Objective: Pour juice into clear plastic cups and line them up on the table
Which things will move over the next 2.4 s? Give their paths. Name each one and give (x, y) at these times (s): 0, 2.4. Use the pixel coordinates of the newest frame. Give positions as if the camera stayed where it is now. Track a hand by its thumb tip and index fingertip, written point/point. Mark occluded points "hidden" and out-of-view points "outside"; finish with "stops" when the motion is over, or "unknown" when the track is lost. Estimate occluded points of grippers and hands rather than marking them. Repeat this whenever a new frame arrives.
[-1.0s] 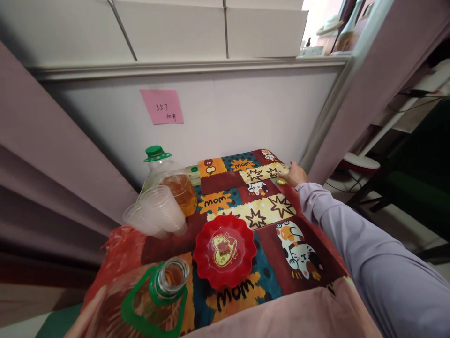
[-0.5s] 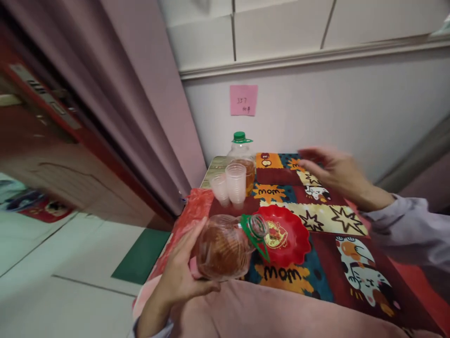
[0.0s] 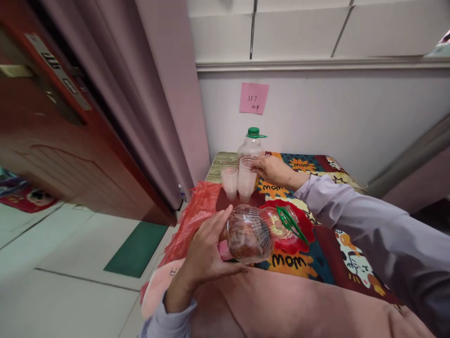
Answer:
clear plastic cup: (247, 165) (293, 220)
right hand: (252, 170)/(249, 173) (287, 224)/(301, 200)

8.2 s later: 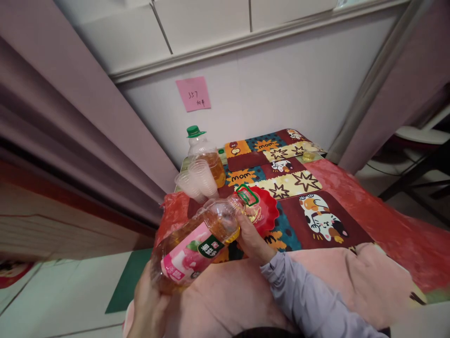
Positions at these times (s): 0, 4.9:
open juice bottle with pink label: (199, 243) (196, 225)
clear plastic cup: (250, 211) (232, 214)
left hand: (169, 243)/(170, 236) (200, 252)/(175, 202)
right hand: (235, 208)/(222, 204) (216, 224)/(222, 191)

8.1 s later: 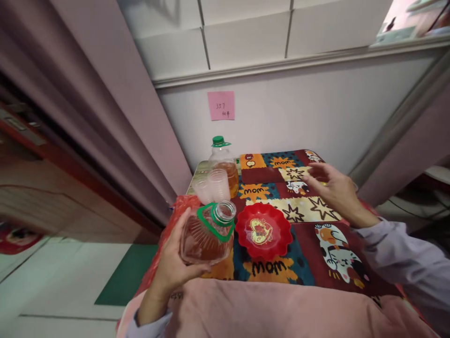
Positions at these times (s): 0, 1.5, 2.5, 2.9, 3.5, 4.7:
open juice bottle with pink label: (207, 236) (212, 237) (215, 234) (217, 233) (216, 233) (216, 238)
clear plastic cup: hidden (227, 171) (263, 228) (264, 224) (259, 238) (265, 235)
left hand: (212, 264)/(189, 211) (218, 274)/(196, 212) (220, 267)/(199, 207) (221, 266)/(201, 207) (220, 267)/(199, 207) (182, 241)/(186, 235)

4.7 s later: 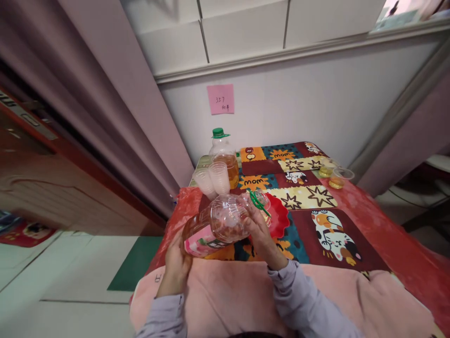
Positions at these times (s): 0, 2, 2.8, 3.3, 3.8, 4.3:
open juice bottle with pink label: (217, 224) (211, 226) stops
left hand: (186, 227)/(189, 222) (180, 231)/(184, 221) (176, 234)/(181, 223) (179, 230)/(182, 221) stops

